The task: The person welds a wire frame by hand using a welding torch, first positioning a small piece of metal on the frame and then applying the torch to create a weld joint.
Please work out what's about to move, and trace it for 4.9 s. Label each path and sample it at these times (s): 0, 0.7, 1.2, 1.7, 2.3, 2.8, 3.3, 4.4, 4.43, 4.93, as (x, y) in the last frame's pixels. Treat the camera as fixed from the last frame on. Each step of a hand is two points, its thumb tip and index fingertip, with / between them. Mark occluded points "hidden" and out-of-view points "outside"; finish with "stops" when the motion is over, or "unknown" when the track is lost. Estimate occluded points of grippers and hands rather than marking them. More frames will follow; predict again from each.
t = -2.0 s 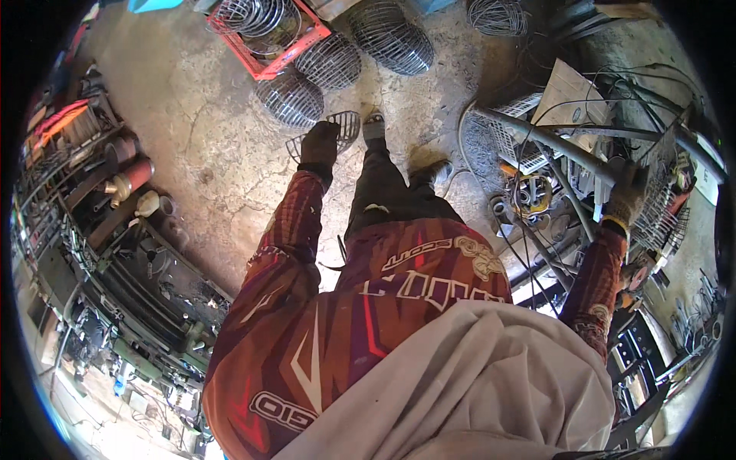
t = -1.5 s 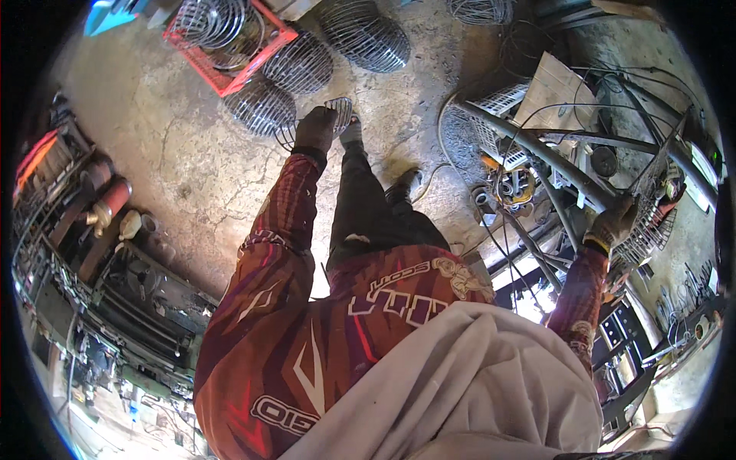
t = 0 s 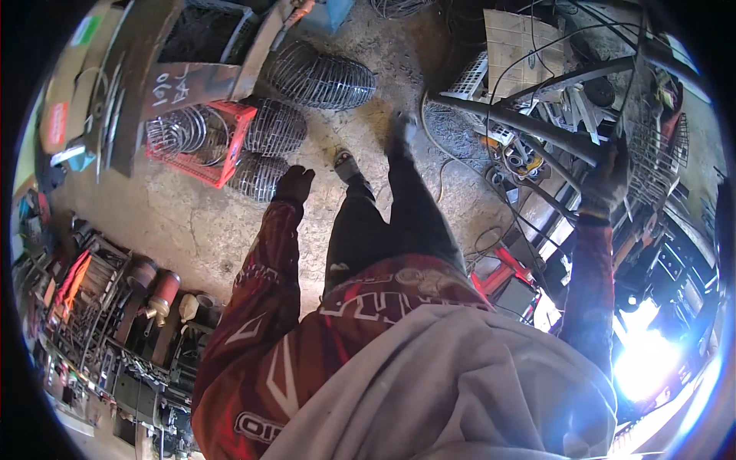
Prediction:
open curved wire frame: hidden hidden hidden hidden hidden outside (399, 30) (441, 52) (446, 61) (612, 143)
metal chipping hammer: hidden hidden hidden hidden hidden hidden hidden (628, 231) (628, 231) (617, 215)
left hand: (313, 176)/(305, 170) (310, 205)/(309, 201) (313, 226)/(302, 231) (355, 161)/(354, 155) (385, 52)/(373, 53) (401, 6)/(398, 2) (396, 39)/(402, 38) (418, 29)/(437, 18) (427, 30)/(446, 20) (655, 143)/(635, 130)
right hand: (609, 147)/(616, 136) (603, 124)/(614, 119) (594, 132)/(612, 126) (599, 129)/(615, 121) (585, 155)/(603, 139) (584, 156)/(597, 143) (584, 153)/(595, 142) (600, 248)/(616, 247) (598, 252)/(612, 254) (594, 252)/(585, 239)

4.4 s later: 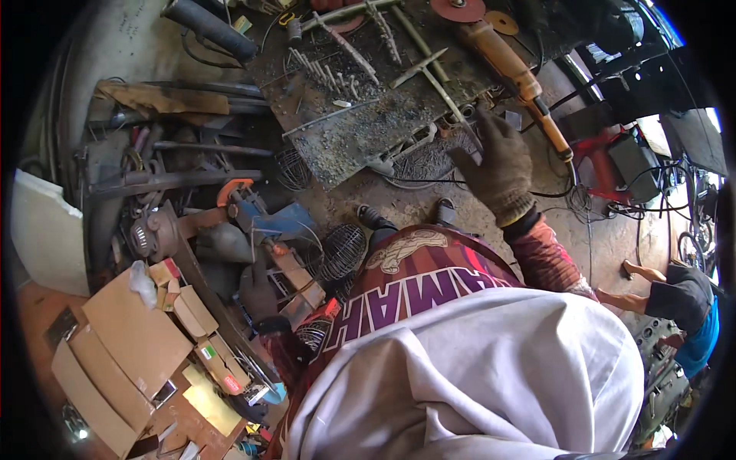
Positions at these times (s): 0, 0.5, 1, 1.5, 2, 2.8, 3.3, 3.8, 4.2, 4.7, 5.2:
open curved wire frame: (285, 255) (261, 244) (251, 218) (316, 229) (308, 203) (365, 125) (398, 85) (459, 53) (473, 70) (454, 72) (467, 81)
metal chipping hammer: (432, 80) (428, 81) outside outside outside hidden hidden hidden hidden hidden hidden
thin straight metal rod: (331, 115) (331, 115) (331, 115) (331, 115) (331, 115) (331, 115) (331, 115) (331, 115) (271, 85) (266, 86) (295, 73)
left hand: (263, 271)/(259, 259) (223, 282)/(230, 279) (224, 270)/(222, 260) (300, 288)/(297, 286) (294, 271)/(283, 272) (396, 118)/(379, 131) (405, 201)/(393, 194) (336, 128)/(332, 120) (333, 106)/(336, 98) (338, 106)/(340, 100) (302, 91)/(289, 87)
right hand: (451, 148)/(468, 109) (467, 138)/(464, 136) (530, 15)/(528, 10) outside outside (411, 165)/(397, 143) (450, 53)/(436, 55) (503, 90)/(487, 87) (510, 117)/(497, 106) (487, 108)/(475, 99) (490, 126)/(481, 115)

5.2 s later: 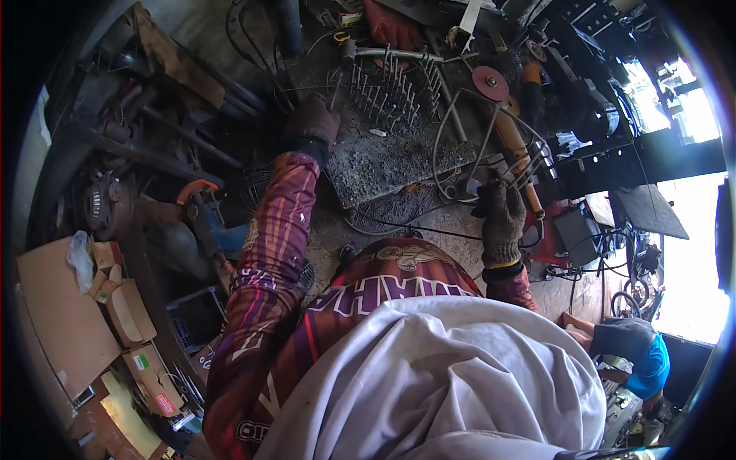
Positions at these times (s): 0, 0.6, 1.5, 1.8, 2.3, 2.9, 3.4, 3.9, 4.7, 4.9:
open curved wire frame: (488, 146) (416, 178) (414, 171) (406, 169) (409, 170) (405, 162) stops
thin straight metal rod: (336, 90) (329, 123) stops
left hand: (335, 109)/(320, 101) (376, 162)/(356, 138) (367, 161)/(348, 136) (355, 166)/(335, 158) (415, 230)/(394, 198) (418, 229)/(410, 202) (422, 227)/(408, 212) stops
right hand: (497, 183)/(488, 174) (428, 204)/(431, 206) (459, 189)/(441, 192) (443, 187)/(429, 193) (450, 185)/(438, 192) (448, 184)/(440, 192) (469, 167)/(475, 157) (466, 128)/(471, 119) (520, 193)/(530, 183) (510, 191)/(511, 188)

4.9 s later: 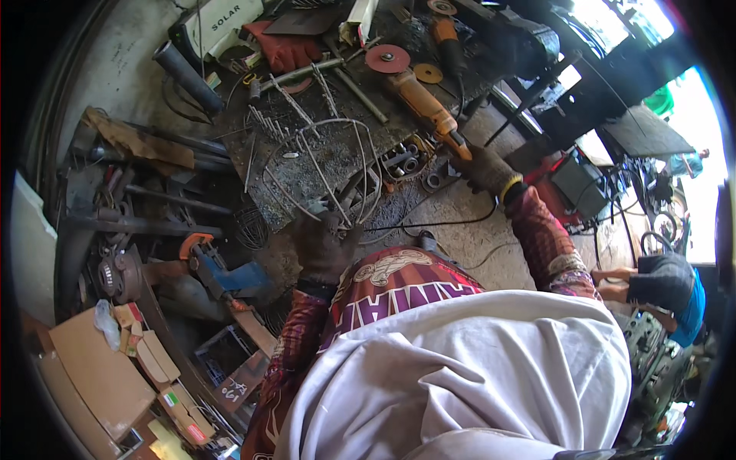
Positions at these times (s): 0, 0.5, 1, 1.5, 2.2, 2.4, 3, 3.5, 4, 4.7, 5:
large orange angle grinder with red disc: (423, 103) (414, 87) (423, 87) stops
welding electrode holder with rod: (547, 78) (547, 78) (547, 78) (542, 76) (585, 108) (583, 129) (616, 166) (625, 213) (570, 189) (535, 197) (531, 198)
left hand: (361, 228)/(339, 218) (352, 231)/(330, 225) (352, 229)/(329, 228) (350, 228)/(325, 226) (361, 219)/(341, 224) (367, 220)/(344, 222) (361, 224)/(335, 228) (364, 228)/(342, 233) (377, 211)/(352, 215) (370, 211)/(348, 218) (379, 204)/(355, 210)
right hand: (451, 163)/(458, 160) (446, 134)/(450, 133) (469, 98)/(475, 95) (517, 82)/(530, 95) (564, 102)/(569, 95) (565, 137)/(570, 125) (578, 170)/(590, 152) (587, 209)/(590, 195) (554, 196)/(546, 176) (518, 215)/(520, 197) (514, 218)/(518, 199)

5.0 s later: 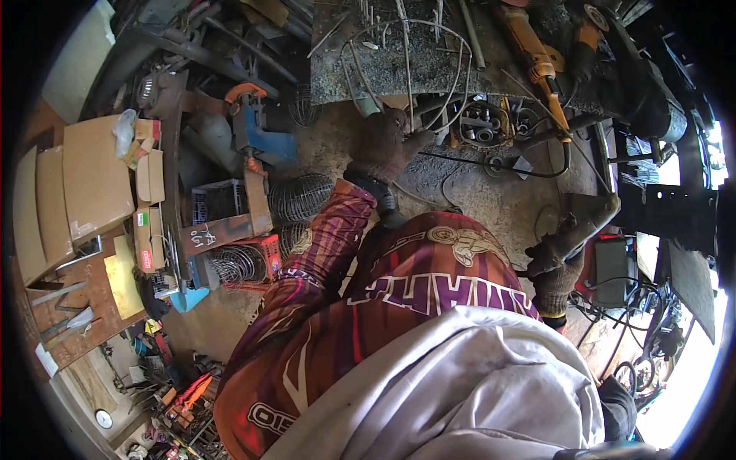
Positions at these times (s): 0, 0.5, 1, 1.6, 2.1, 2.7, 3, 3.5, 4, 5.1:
welding electrode holder with rod: (575, 235) (571, 235) (561, 231) (565, 230) (563, 230) (564, 230) (562, 227) stops
right hand: (547, 241)/(562, 228) (543, 239)/(560, 221) (534, 238)/(544, 227) (538, 236)/(550, 220) (538, 238)/(545, 228) (540, 236)/(551, 217) (537, 235)/(546, 222) (538, 235)/(546, 215) (538, 233)/(546, 219) (533, 234)/(540, 225)

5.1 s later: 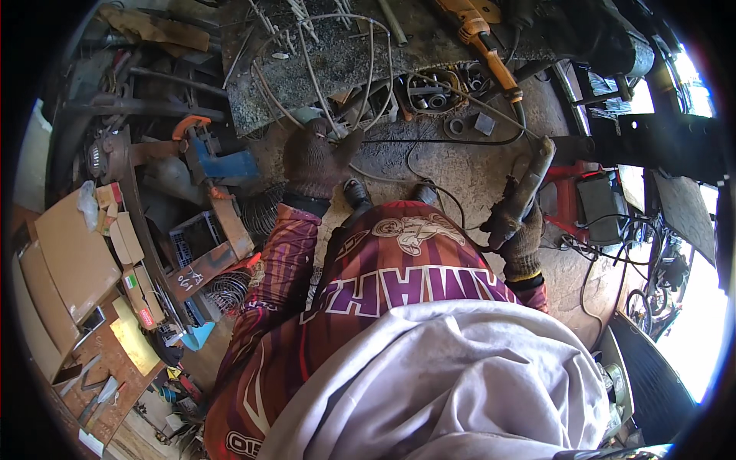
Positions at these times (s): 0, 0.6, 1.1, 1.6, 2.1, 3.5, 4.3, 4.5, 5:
welding electrode holder with rod: (523, 192) (520, 191) (540, 199) (526, 193) stops
left hand: (361, 134)/(332, 135) (330, 141)/(326, 145) (349, 134)/(331, 128) (357, 134)/(329, 134) (358, 134)/(329, 131) (361, 132)/(334, 133) (355, 132)/(329, 135) (351, 136)/(327, 137) (357, 135)/(333, 131)
right hand: (499, 206)/(506, 193) (503, 204)/(504, 195) (518, 201)/(515, 188) (503, 204)/(507, 187) stops

